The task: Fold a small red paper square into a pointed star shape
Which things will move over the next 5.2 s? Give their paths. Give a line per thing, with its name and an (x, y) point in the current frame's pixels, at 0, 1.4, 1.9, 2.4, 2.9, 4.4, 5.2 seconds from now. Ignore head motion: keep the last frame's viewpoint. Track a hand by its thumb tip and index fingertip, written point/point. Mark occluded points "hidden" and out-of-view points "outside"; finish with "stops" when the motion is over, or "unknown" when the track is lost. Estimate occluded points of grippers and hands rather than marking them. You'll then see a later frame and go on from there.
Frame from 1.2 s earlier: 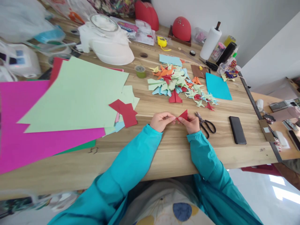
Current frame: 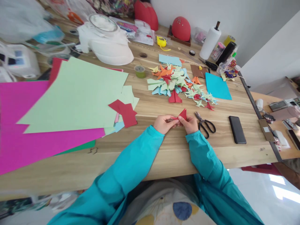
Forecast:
left hand: (180, 121)/(179, 121) (179, 117)/(180, 123) (179, 119)/(180, 124) (181, 122)/(180, 124) (178, 119)/(176, 118) (176, 116)/(175, 108) (178, 117)/(177, 113)
right hand: (179, 116)/(178, 120) (180, 115)/(179, 121) (179, 116)/(179, 122) (179, 117)/(179, 124) (186, 112)/(180, 118) (183, 116)/(182, 112) (179, 118)/(181, 115)

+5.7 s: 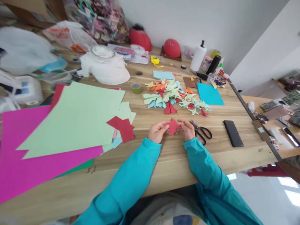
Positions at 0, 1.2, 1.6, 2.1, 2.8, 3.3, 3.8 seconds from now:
left hand: (171, 125)/(170, 121) (169, 122)/(167, 119) (171, 124)/(171, 126) (171, 123)/(170, 127) (175, 127)/(173, 126) (175, 127)/(174, 129) (173, 125)/(171, 125)
right hand: (181, 122)/(179, 121) (176, 124)/(175, 127) (174, 125)/(174, 131) (177, 122)/(176, 128) (179, 121)/(179, 128) (174, 126)/(176, 127) (176, 123)/(178, 127)

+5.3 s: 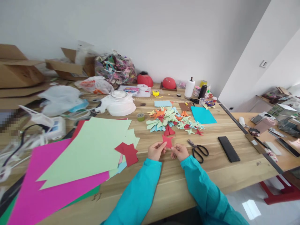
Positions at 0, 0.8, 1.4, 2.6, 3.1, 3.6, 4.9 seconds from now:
red folded origami paper: (167, 142) (165, 140) (166, 140) (162, 139) (164, 137) (164, 136) (165, 135)
black-handled scissors: (197, 149) (197, 149) (195, 148) (176, 147) (179, 144) (178, 146) (176, 148)
left hand: (166, 143)/(165, 145) (167, 141)/(165, 142) (167, 141)/(166, 142) (162, 141)/(161, 141) (164, 139)/(163, 140) stops
right hand: (171, 147)/(172, 150) (183, 151)/(183, 153) (199, 153)/(196, 149) (179, 145)/(170, 147) (179, 144)/(174, 145) (178, 147)/(173, 147) (175, 150)/(171, 149)

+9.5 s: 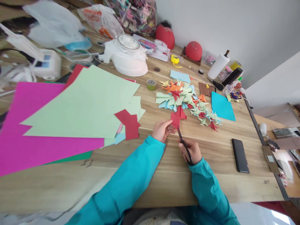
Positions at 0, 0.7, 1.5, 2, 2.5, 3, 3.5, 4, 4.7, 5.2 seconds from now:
red folded origami paper: (175, 120) (175, 120) (175, 120) (172, 118) (179, 126) (178, 134) (180, 134) (186, 130) (180, 128) (186, 135)
black-handled scissors: (183, 143) (183, 143) (183, 144) (191, 136) (194, 137) (205, 148) stops
left hand: (174, 121)/(172, 123) (174, 121)/(173, 123) (174, 121)/(172, 123) (171, 120)/(170, 121) (178, 129)/(177, 127) (181, 138)/(181, 132) (181, 136)/(181, 133) (183, 141)/(182, 129) (177, 129)/(175, 127) (181, 136)/(182, 128)
right hand: (178, 145)/(176, 142) (177, 145)/(176, 142) (177, 145)/(176, 142) (187, 138)/(193, 132) (192, 139)/(193, 132) (184, 133)/(183, 134) (184, 134)/(184, 137) (190, 131)/(187, 133) (190, 132)/(188, 133) (186, 133)/(185, 136)

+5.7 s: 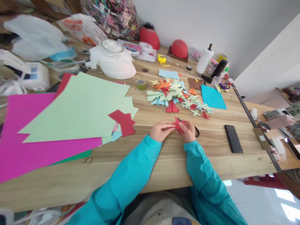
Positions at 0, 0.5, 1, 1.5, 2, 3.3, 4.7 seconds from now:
right hand: (180, 123)/(181, 121) (178, 127)/(177, 126) (178, 128)/(177, 127) (177, 129)/(176, 127) stops

